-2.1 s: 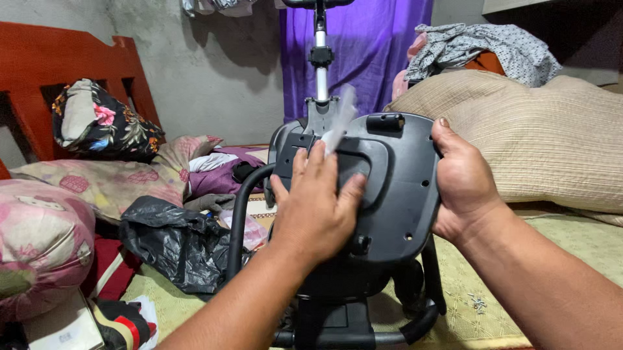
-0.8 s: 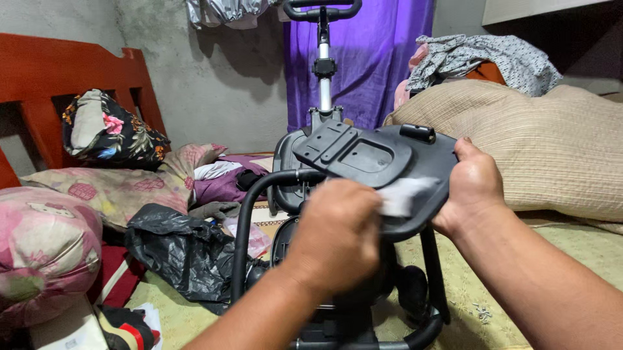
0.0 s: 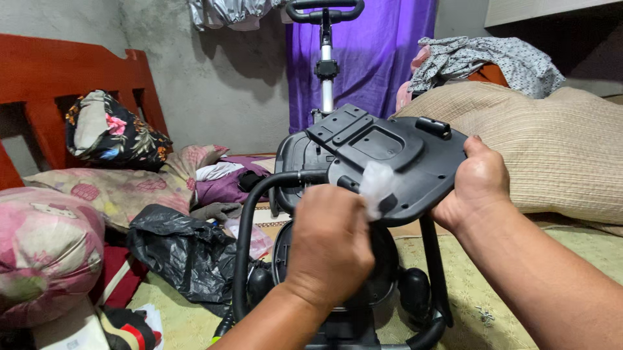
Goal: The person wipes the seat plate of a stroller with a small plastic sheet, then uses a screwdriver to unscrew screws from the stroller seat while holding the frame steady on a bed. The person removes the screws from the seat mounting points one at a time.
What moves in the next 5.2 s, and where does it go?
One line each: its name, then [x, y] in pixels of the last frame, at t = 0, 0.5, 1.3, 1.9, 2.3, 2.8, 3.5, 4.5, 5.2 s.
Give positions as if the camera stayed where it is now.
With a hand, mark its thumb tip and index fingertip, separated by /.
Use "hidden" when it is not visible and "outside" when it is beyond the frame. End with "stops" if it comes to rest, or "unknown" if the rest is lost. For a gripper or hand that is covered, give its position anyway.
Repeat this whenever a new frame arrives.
black plastic seat plate: [391, 163] [376, 174] [373, 172] [328, 206] [305, 225] [298, 228] [299, 234] [326, 228] [365, 266]
small white plastic sheet: [376, 187] [339, 181] [314, 170] [251, 226] [231, 232] [219, 263] [237, 300] [247, 335] [247, 335]
green and black screwdriver: hidden hidden hidden [226, 332] [226, 332] [226, 332] hidden [252, 188] [324, 183]
left hand: [359, 214]/[356, 210] [336, 177]/[329, 178] [313, 172]/[310, 174] [255, 229]/[247, 226] [244, 237]/[234, 235] [229, 272]/[225, 273] [239, 320]/[220, 286] [284, 203]/[283, 207] [336, 216]/[329, 207]
right hand: [471, 135]/[420, 121] [451, 128]/[398, 123] [451, 131]/[401, 122] [394, 164]/[356, 162] [365, 181]/[331, 188] [357, 180]/[326, 187] [355, 188]/[323, 196] [383, 192]/[347, 191] [459, 239]/[456, 244]

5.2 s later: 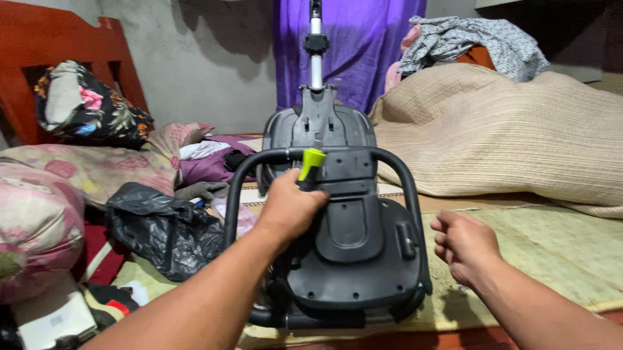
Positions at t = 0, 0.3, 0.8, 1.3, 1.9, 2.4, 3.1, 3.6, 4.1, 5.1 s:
black plastic seat plate: [350, 243] [353, 252] [322, 243] [321, 247] [323, 246] [324, 249] [316, 241] [322, 255] [326, 253] [339, 251]
green and black screwdriver: [312, 160] [327, 174] [294, 169] [296, 172] [297, 172] [299, 174] [282, 173] [287, 185] [293, 180] [317, 166]
left hand: [324, 195]/[317, 186] [332, 208]/[324, 198] [302, 203]/[295, 194] [302, 206]/[294, 199] [304, 206]/[295, 200] [305, 208]/[294, 202] [294, 204]/[281, 194] [298, 215]/[284, 205] [303, 211]/[286, 203] [326, 202]/[313, 184]
right hand: [441, 217]/[438, 222] [482, 295]/[486, 299] [461, 299]/[460, 300] [462, 300]/[464, 303] [468, 298]/[464, 299] [457, 256]/[467, 275] [410, 174]/[406, 192] [419, 181]/[424, 193] [364, 191]/[371, 196] [377, 201]/[381, 209]

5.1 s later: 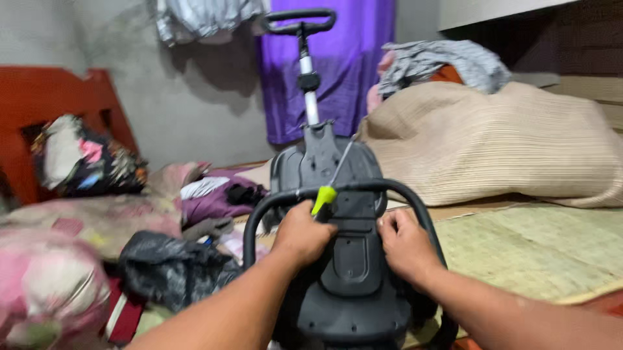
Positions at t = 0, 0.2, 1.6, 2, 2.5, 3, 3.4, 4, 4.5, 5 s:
black plastic seat plate: [352, 272] [361, 284] [350, 269] [345, 267] [342, 297] [349, 290] [349, 278] [342, 275] [343, 273] [353, 264]
green and black screwdriver: [326, 195] [332, 202] [313, 194] [309, 194] [306, 227] [311, 217] [314, 210] [307, 203] stops
left hand: [334, 227]/[319, 210] [341, 235]/[325, 217] [328, 225]/[314, 217] [326, 226]/[312, 217] [321, 255]/[308, 238] [326, 249]/[312, 236] [329, 239]/[314, 231] [323, 234]/[314, 225] [319, 236]/[307, 224] [324, 232]/[313, 226]
right hand: [381, 219]/[385, 226] [393, 222]/[398, 231] [379, 219]/[386, 225] [375, 218]/[383, 225] [374, 256]/[381, 260] [382, 244]/[389, 248] [382, 234]/[391, 241] [375, 225]/[383, 231] [364, 212]/[372, 217] [381, 206]/[386, 215]

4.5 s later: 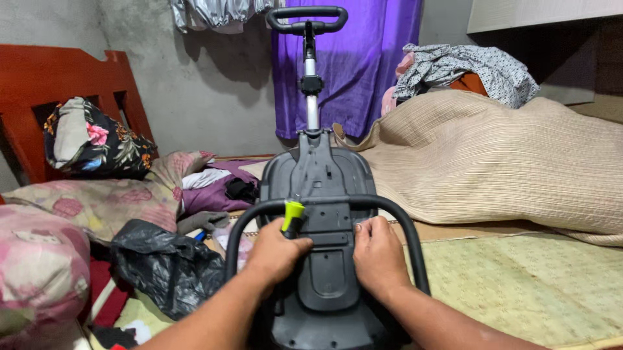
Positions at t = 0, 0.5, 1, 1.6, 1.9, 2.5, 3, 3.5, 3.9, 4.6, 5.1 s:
black plastic seat plate: [329, 284] [338, 278] [359, 211] [331, 166] [309, 171] [330, 173] [308, 163] [324, 204] [330, 241] [336, 252] [326, 254]
green and black screwdriver: [293, 210] [296, 212] [314, 137] [295, 110] [275, 118] [291, 122] [270, 116] [288, 159] [290, 189] [288, 180] [282, 183]
small metal screw: hidden hidden [398, 150] [376, 121] [352, 123] [369, 135] [369, 155] [369, 174] [369, 189] hidden hidden
left hand: [309, 243]/[299, 230] [313, 242]/[303, 233] [332, 168]/[325, 163] [311, 133]/[309, 128] [290, 141]/[286, 139] [311, 143]/[309, 138] [286, 139]/[279, 137] [305, 181]/[303, 170] [309, 213]/[299, 206] [310, 214]/[303, 201] [304, 215]/[299, 208]
right hand: [358, 224]/[365, 230] [374, 221]/[380, 230] [380, 140]/[384, 153] [357, 115]/[360, 129] [335, 118]/[337, 133] [352, 131]/[356, 146] [329, 120]/[333, 136] [349, 167]/[350, 179] [354, 182]/[355, 196] [366, 177]/[361, 189] [356, 188]/[354, 199]

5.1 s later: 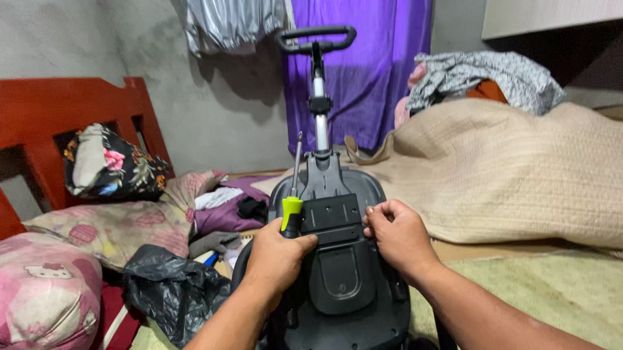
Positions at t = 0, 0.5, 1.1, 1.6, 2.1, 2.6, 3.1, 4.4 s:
black plastic seat plate: [340, 280] [341, 282] [342, 282] [343, 292] [343, 301] [326, 302] [345, 307] [339, 309]
green and black screwdriver: [292, 206] [299, 211] [303, 209] [300, 222] [304, 243] [271, 248] [304, 240] [308, 240]
left hand: [315, 239]/[310, 231] [317, 240]/[303, 239] [322, 238]/[308, 239] [321, 249]/[305, 249] [322, 277]/[314, 264] [297, 281]/[284, 279] [323, 268]/[303, 268] [316, 269]/[296, 261]
right hand: [369, 209]/[368, 219] [370, 222]/[371, 233] [367, 204]/[371, 208] [369, 217]/[376, 221] [375, 218]/[379, 223] [378, 219]/[382, 225] [373, 249]/[374, 252] [361, 257]/[364, 256]

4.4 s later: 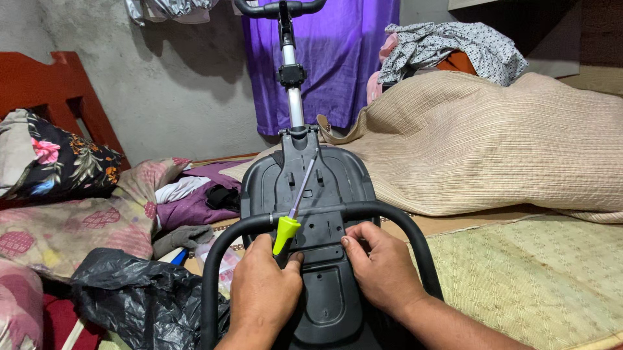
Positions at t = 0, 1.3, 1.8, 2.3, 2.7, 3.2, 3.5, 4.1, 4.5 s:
green and black screwdriver: [287, 227] [283, 224] [281, 232] [280, 233] [280, 227] [277, 231] stops
right hand: [345, 240]/[347, 239] [347, 237]/[351, 241] [351, 241]/[354, 245] [347, 239]/[352, 240] [345, 232]/[350, 238] [352, 239]/[354, 247] [369, 223]/[369, 234] [440, 218]/[438, 225] [372, 205]/[373, 210]

